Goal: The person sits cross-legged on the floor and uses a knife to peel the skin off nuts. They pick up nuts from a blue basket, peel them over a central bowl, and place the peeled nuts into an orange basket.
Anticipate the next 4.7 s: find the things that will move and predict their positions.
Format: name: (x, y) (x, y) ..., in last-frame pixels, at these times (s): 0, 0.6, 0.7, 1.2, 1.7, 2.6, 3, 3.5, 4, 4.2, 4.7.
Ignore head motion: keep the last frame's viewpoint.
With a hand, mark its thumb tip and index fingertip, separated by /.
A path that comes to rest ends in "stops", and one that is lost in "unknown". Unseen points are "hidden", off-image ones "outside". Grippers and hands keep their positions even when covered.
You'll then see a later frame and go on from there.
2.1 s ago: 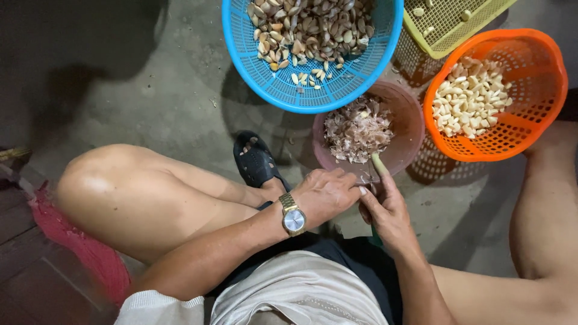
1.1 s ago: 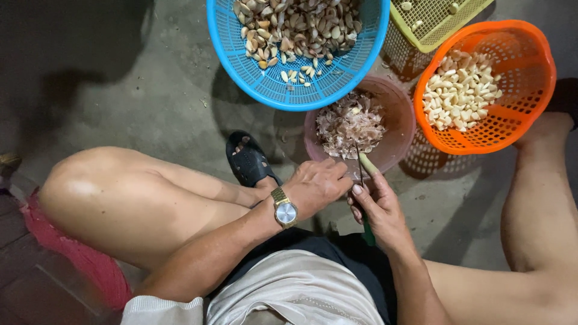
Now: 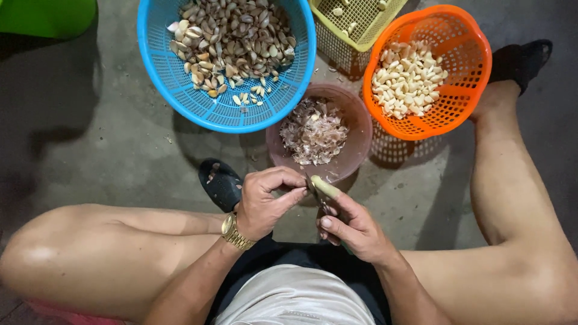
green-handled knife: (326, 215) (330, 218) (331, 218) (328, 217) (336, 216) (334, 215) (329, 224) (328, 223) (334, 222) (331, 222) (342, 210)
small garlic clove: (307, 185) (312, 186) (313, 184) (312, 186) (303, 186) (306, 191) (306, 193) (308, 193) (314, 197) (310, 197) (305, 187)
left hand: (307, 189)/(304, 189) (311, 190)/(311, 190) (310, 189)/(310, 187) (312, 189)/(312, 185) (304, 188)/(303, 181) (305, 195)/(298, 188) (308, 196)/(302, 189) (306, 196)/(300, 190) (312, 201)/(308, 194) (312, 199)/(304, 193) (304, 188)/(298, 180)
right hand: (325, 220)/(317, 184) (328, 217)/(317, 185) (329, 215)/(317, 185) (325, 212)/(316, 185) (335, 216)/(328, 181) (332, 215)/(326, 180) (323, 227)/(313, 188) (326, 225)/(318, 190) (330, 224)/(323, 189) (327, 225)/(322, 190) (338, 203)/(337, 172)

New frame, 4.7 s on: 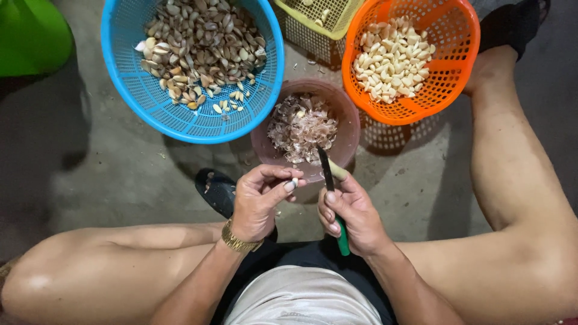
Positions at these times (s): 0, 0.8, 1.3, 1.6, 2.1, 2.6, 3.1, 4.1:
green-handled knife: (333, 200) (326, 194) (321, 206) (320, 206) (309, 210) (311, 210) (321, 207) (316, 213)
plump garlic clove: hidden hidden (237, 95) (289, 163) (287, 191) (294, 191) (302, 180) (295, 183)
left hand: (293, 183)/(287, 175) (204, 85)/(201, 90) (235, 96)/(237, 91) (284, 173)/(286, 163) (286, 195)/(285, 189) (291, 198)/(289, 192) (302, 186)/(299, 178) (300, 189)/(293, 182)
right hand: (329, 194)/(325, 162) (319, 188)/(311, 160) (311, 196)/(302, 161) (313, 208)/(302, 169) (309, 226)/(296, 185) (309, 219)/(299, 187) (316, 206)/(307, 177) (312, 218)/(303, 179)

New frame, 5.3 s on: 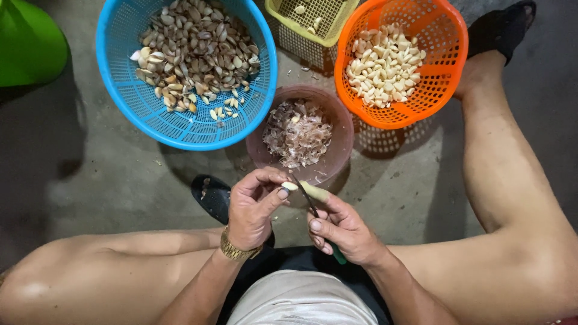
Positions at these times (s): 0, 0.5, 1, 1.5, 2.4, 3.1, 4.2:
green-handled knife: (318, 218) (320, 215) (325, 209) (324, 212) (326, 208) (319, 219) (331, 201)
left hand: (287, 190)/(282, 182) (289, 192)/(289, 179) (292, 191)/(288, 185) (290, 187)/(279, 171) (274, 178)/(269, 162) (281, 188)/(281, 178) (306, 112)/(307, 99)
right hand: (313, 223)/(305, 183) (314, 218)/(307, 179) (318, 207)/(315, 172) (317, 212)/(312, 174) (320, 206)/(315, 170) (313, 222)/(304, 179) (325, 192)/(324, 165)

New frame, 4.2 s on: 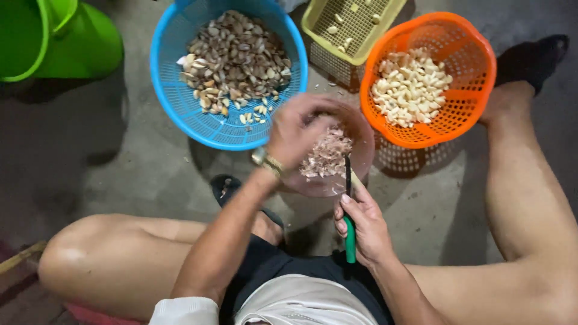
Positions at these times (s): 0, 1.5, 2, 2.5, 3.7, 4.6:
green-handled knife: (349, 209) (332, 223) (330, 223) (338, 221) (341, 221) (366, 205)
slender garlic clove: hidden (310, 188) (309, 198) (318, 194) (310, 184) (343, 200)
left hand: (334, 119)/(336, 107) (304, 197)/(308, 187) (307, 204)/(305, 199) (320, 206)/(317, 189) (307, 189)/(306, 175) (307, 196)/(322, 171)
right hand: (344, 199)/(346, 173) (327, 229)/(321, 183) (325, 233)/(315, 197) (333, 224)/(321, 195) (335, 222)/(334, 180) (351, 202)/(376, 164)

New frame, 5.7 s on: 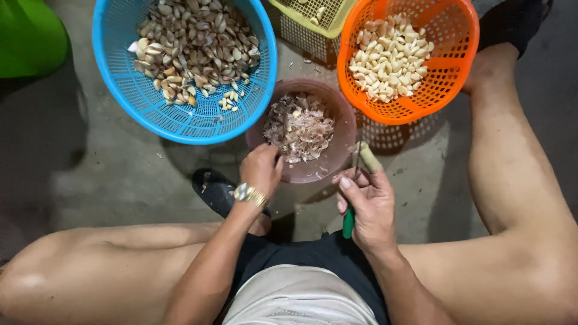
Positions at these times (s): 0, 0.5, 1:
left hand: (280, 159)/(277, 157) (290, 132)/(286, 129) (302, 160)/(304, 154)
right hand: (345, 180)/(363, 145) (344, 187)/(359, 149) (333, 185)/(350, 147)

